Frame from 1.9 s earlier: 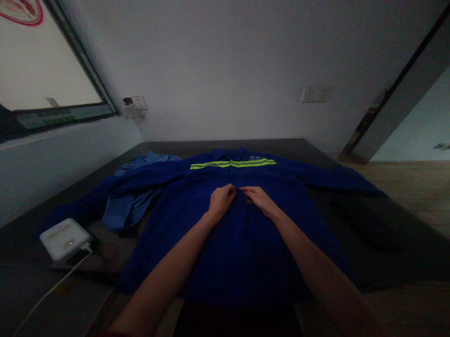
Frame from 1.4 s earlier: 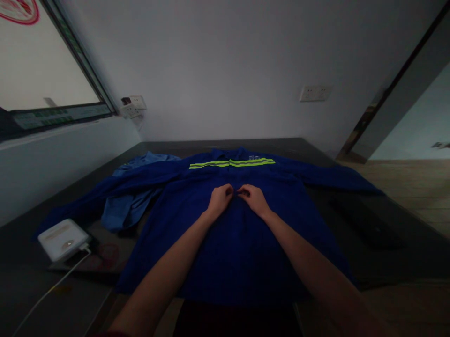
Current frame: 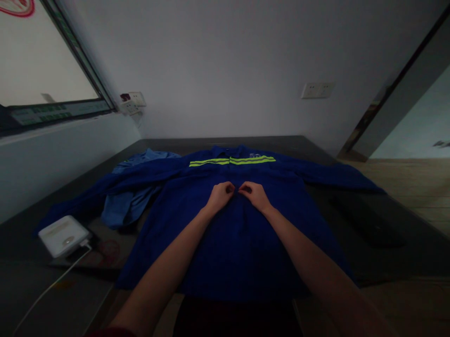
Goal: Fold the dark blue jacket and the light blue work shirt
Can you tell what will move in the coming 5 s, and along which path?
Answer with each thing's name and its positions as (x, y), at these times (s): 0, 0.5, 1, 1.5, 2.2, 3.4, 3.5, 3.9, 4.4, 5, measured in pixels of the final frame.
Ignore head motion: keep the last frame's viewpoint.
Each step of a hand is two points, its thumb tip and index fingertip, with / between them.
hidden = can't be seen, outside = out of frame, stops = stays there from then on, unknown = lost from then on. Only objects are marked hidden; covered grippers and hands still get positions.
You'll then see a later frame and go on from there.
left hand: (231, 193)/(236, 191) (236, 192)/(235, 188) (234, 191)/(234, 187) (234, 188)/(233, 192) (235, 189)/(233, 191) (236, 194)/(233, 188) (237, 196)/(234, 188) (236, 202)/(237, 193) (237, 231)/(235, 213) (234, 233)/(237, 228)
right hand: (239, 190)/(239, 192) (237, 196)/(238, 194) (237, 190)/(239, 192) (238, 189)/(239, 193) (237, 189)/(236, 191) (239, 187)/(240, 189) (239, 189)/(240, 190) (240, 193)/(238, 194) (237, 271)/(235, 241) (264, 262)/(252, 244)

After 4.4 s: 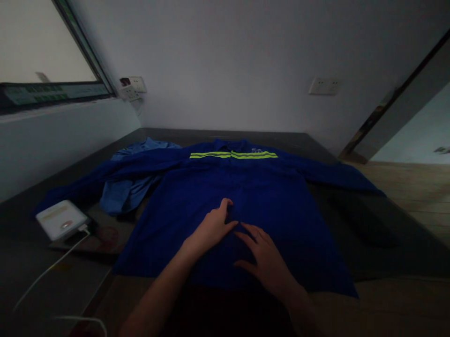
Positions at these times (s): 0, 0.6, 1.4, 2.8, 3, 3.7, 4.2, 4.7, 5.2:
left hand: (235, 223)/(234, 207) (233, 226)/(236, 221) (225, 261)/(236, 260) (232, 229)/(233, 226) (232, 228)/(232, 228) (235, 224)/(236, 226) stops
right hand: (234, 262)/(233, 234) (260, 255)/(250, 237) (271, 273)/(252, 237) (249, 233)/(246, 228) (253, 228)/(250, 227) (248, 220)/(246, 222) (246, 221)/(242, 220) (245, 222)/(241, 221) (242, 220)/(238, 222)

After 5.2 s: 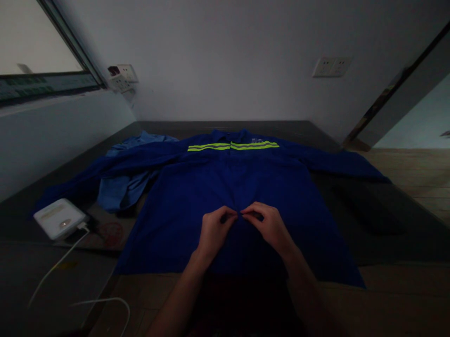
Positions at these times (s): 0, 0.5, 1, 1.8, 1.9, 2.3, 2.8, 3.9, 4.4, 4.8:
left hand: (235, 216)/(237, 217) (238, 214)/(234, 207) (238, 213)/(236, 207) (238, 217)/(239, 208) (238, 217)/(237, 208) (238, 216)/(233, 205) (239, 217)/(235, 206) (227, 225)/(232, 219) (232, 253)/(238, 249) (243, 267)/(247, 258)
right hand: (244, 213)/(240, 215) (244, 216)/(241, 219) (243, 216)/(240, 219) (244, 209)/(244, 215) (243, 208)/(244, 214) (244, 209)/(244, 213) (241, 210)/(242, 214) (269, 255)/(268, 260) (260, 260)/(254, 260) (267, 249)/(265, 249)

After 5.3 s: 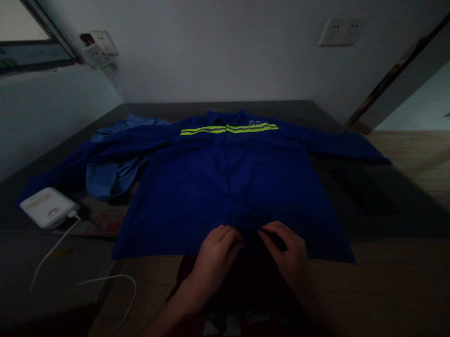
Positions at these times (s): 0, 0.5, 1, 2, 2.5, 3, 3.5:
left hand: (238, 243)/(241, 244) (227, 238)/(231, 241) (233, 234)/(236, 235) (229, 235)/(236, 238) (236, 236)/(233, 228) (235, 231)/(232, 224) (234, 228)/(225, 218)
right hand: (262, 232)/(260, 233) (251, 240)/(242, 240) (249, 229)/(245, 232) (249, 234)/(244, 236) (247, 230)/(245, 236) (247, 236)/(242, 246) (241, 237)/(238, 233)

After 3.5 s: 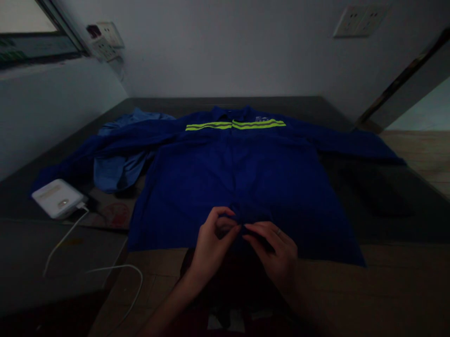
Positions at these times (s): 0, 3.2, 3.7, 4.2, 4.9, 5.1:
dark blue jacket with reflective stripe: (238, 168) (236, 177) stops
right hand: (247, 235)/(244, 230) (360, 258)/(363, 261) unknown

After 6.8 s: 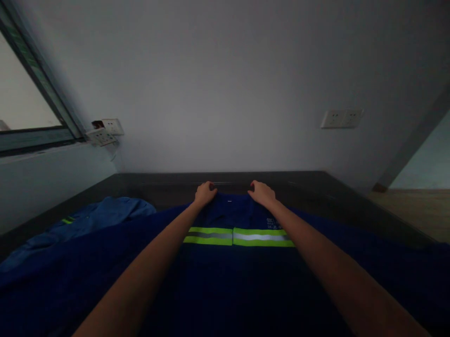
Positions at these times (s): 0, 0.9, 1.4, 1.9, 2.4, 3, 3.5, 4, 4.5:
dark blue jacket with reflective stripe: (233, 295) (234, 297) (232, 298) (233, 299) (234, 303) (237, 310) (235, 311) (230, 307) (229, 308)
left hand: (215, 190)/(214, 187) (217, 190)/(215, 190) (235, 216)/(238, 208) (238, 206)/(240, 205) (250, 210)/(247, 204) (250, 227)/(248, 213) (223, 208)/(225, 199) (219, 209)/(215, 196) (220, 209)/(217, 198)
right hand: (248, 192)/(251, 187) (250, 191)/(252, 195) (241, 201)/(245, 205) (257, 207)/(263, 213) (259, 212)/(261, 207) (252, 209)/(252, 200) (255, 203)/(252, 196) (224, 202)/(219, 197) (220, 200)/(217, 193)

